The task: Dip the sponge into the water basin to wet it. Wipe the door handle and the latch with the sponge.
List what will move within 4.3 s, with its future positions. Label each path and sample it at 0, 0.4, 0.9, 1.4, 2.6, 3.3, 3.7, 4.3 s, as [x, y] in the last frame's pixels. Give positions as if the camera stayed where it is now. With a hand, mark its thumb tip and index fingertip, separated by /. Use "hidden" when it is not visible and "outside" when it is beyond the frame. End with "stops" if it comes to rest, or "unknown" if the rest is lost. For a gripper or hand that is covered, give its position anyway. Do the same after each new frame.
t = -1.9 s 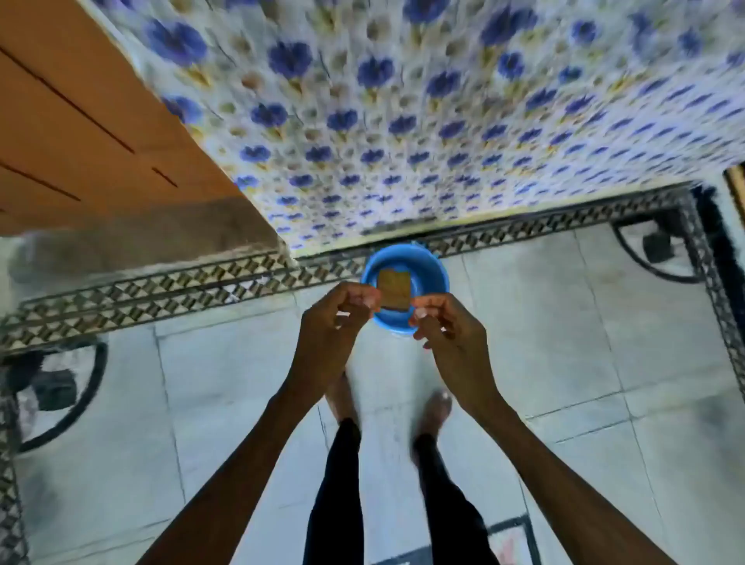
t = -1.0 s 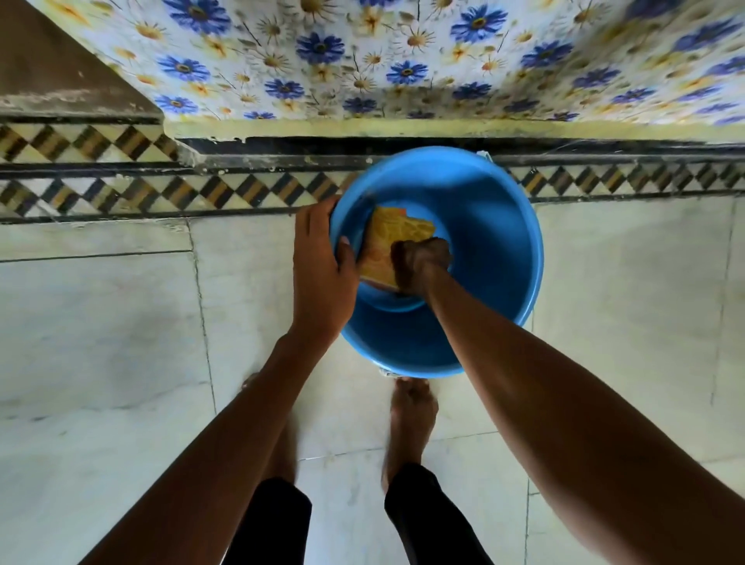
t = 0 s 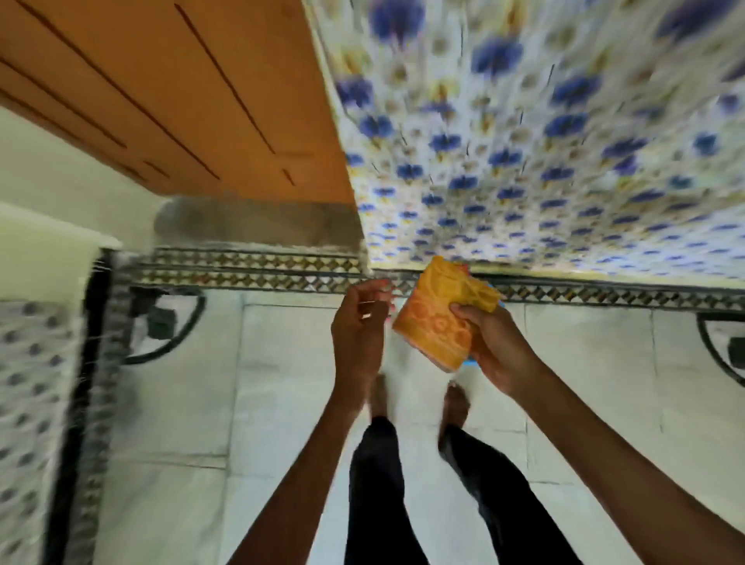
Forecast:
folded yellow-orange cloth (sponge): [445, 312] [211, 227] hidden hidden outside outside outside outside
left hand: [385, 300]/[388, 287] [22, 259]/outside unknown
right hand: [449, 309]/[446, 291] [229, 192]/[224, 158] unknown

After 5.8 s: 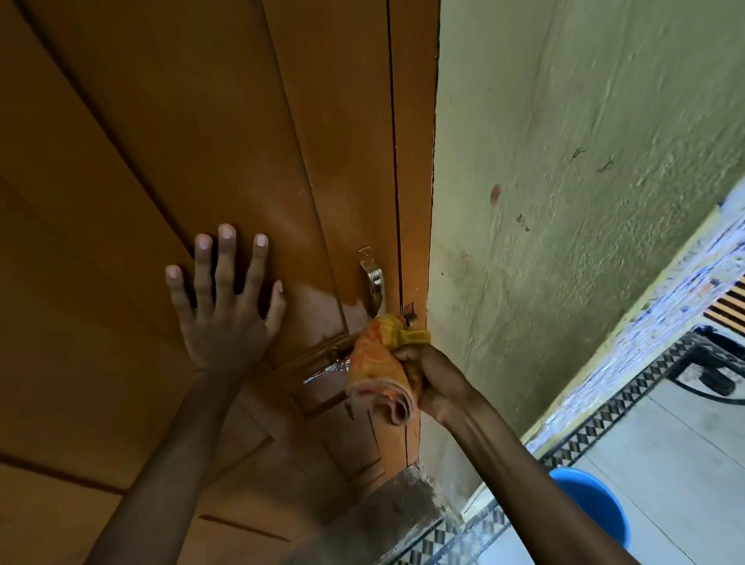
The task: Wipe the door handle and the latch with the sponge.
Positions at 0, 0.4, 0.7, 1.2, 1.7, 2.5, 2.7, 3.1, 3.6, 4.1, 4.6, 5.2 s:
folded yellow-orange cloth (sponge): [384, 368] [417, 308] [401, 304] [386, 298] [395, 314] [390, 303] [397, 309] [399, 298] [398, 295] [394, 297] [405, 347] [391, 346]
right hand: [393, 357]/[382, 352] [399, 279]/[395, 282] [392, 298]/[378, 284] [379, 303]/[382, 287] [386, 306]/[381, 300] [392, 302]/[393, 292] [398, 300]/[388, 295] [406, 292]/[392, 278] [398, 285]/[385, 271] [388, 301]/[396, 278] [408, 354]/[407, 334] [384, 353]/[401, 331]

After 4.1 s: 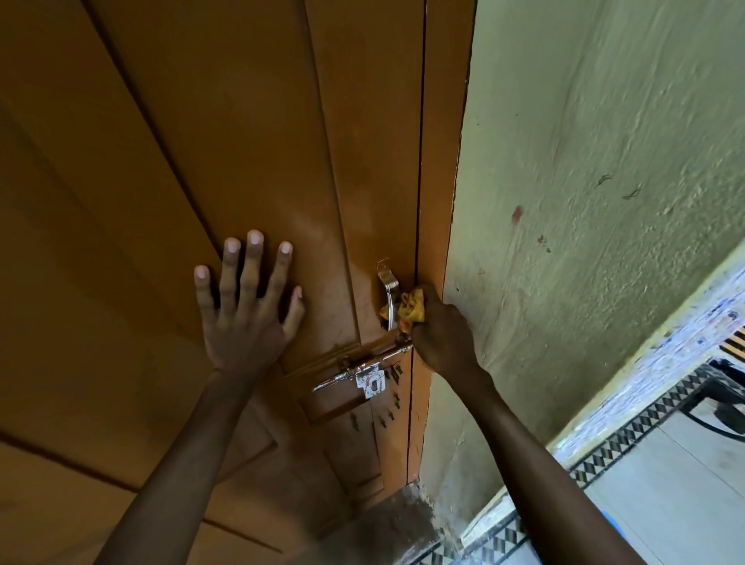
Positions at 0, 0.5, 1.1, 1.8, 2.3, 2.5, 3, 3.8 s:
folded yellow-orange cloth (sponge): [409, 310] [416, 360] [402, 359] [362, 388] [391, 379] [366, 384] [377, 384] [334, 381]
right hand: [402, 313]/[411, 291] [419, 368]/[418, 348] [395, 366]/[413, 345] [363, 380]/[358, 362] [396, 376]/[395, 357] [369, 381]/[366, 364] [376, 380]/[369, 361] [327, 403]/[327, 374]

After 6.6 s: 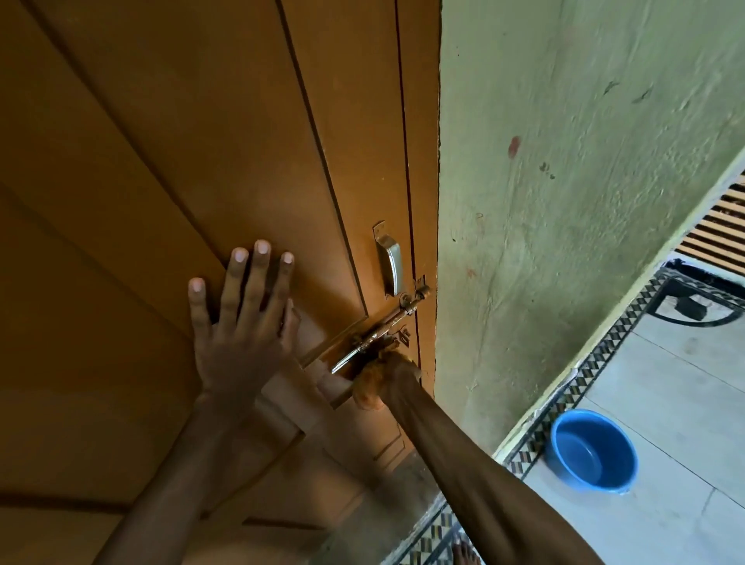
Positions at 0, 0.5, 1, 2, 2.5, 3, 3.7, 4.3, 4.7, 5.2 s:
folded yellow-orange cloth (sponge): hidden hidden [391, 378] [396, 361] [385, 368] [375, 375] [374, 345] [431, 370] [458, 360] [452, 365]
metal sliding door latch with hasp: [377, 334] [377, 334] [377, 334] [377, 334] [377, 334] [377, 334] [377, 334] [377, 334] [393, 349] [397, 347]
left hand: [285, 296]/[280, 256] [283, 295]/[279, 254] [283, 295]/[276, 254] [283, 294]/[278, 252] [283, 295]/[279, 254] [284, 296]/[279, 254] [282, 292]/[278, 250] [356, 377]/[338, 364] [340, 367]/[341, 364] [336, 364]/[341, 364]

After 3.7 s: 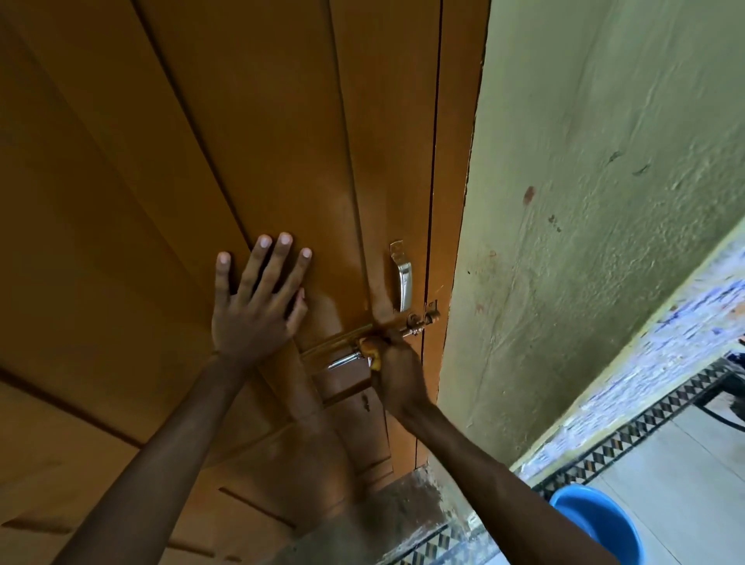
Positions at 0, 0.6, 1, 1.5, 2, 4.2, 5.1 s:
folded yellow-orange cloth (sponge): [371, 353] [421, 391] [450, 389] [445, 393] [434, 407] [411, 393] [435, 410]
metal sliding door latch with hasp: [398, 333] [398, 333] [382, 357] stops
left hand: [297, 283]/[300, 246] [349, 380]/[336, 363] [337, 366]/[338, 364] [334, 363]/[339, 364] [338, 376]/[331, 361] [341, 361]/[342, 359] [342, 368]/[343, 364]
right hand: [371, 350]/[366, 340] [427, 364]/[426, 359] [471, 360]/[453, 366] [456, 365]/[452, 363] [434, 360]/[413, 379] [400, 373]/[395, 376] [436, 388]/[430, 386]

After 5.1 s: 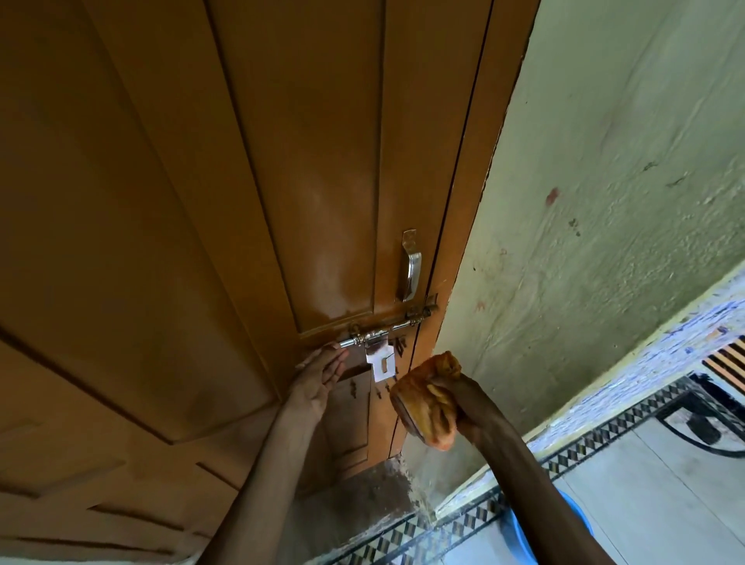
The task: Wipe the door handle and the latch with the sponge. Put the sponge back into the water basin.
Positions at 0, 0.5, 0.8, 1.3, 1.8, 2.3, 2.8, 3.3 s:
folded yellow-orange cloth (sponge): [426, 401] [426, 417] [476, 476] [644, 535] [709, 546] [735, 554] [588, 536] [524, 538]
left hand: [338, 352]/[340, 348] [360, 375]/[369, 375] [462, 454]/[462, 449] [637, 521]/[633, 500] [689, 524]/[681, 510] [729, 545]/[702, 552] [562, 563]/[541, 561] [526, 547]/[508, 537]
right hand: [429, 380]/[423, 378] [453, 395]/[433, 387] [486, 473]/[469, 442] [672, 504]/[654, 526] [731, 528]/[689, 511] outside/[711, 529] [592, 538]/[583, 529] [529, 533]/[529, 528]

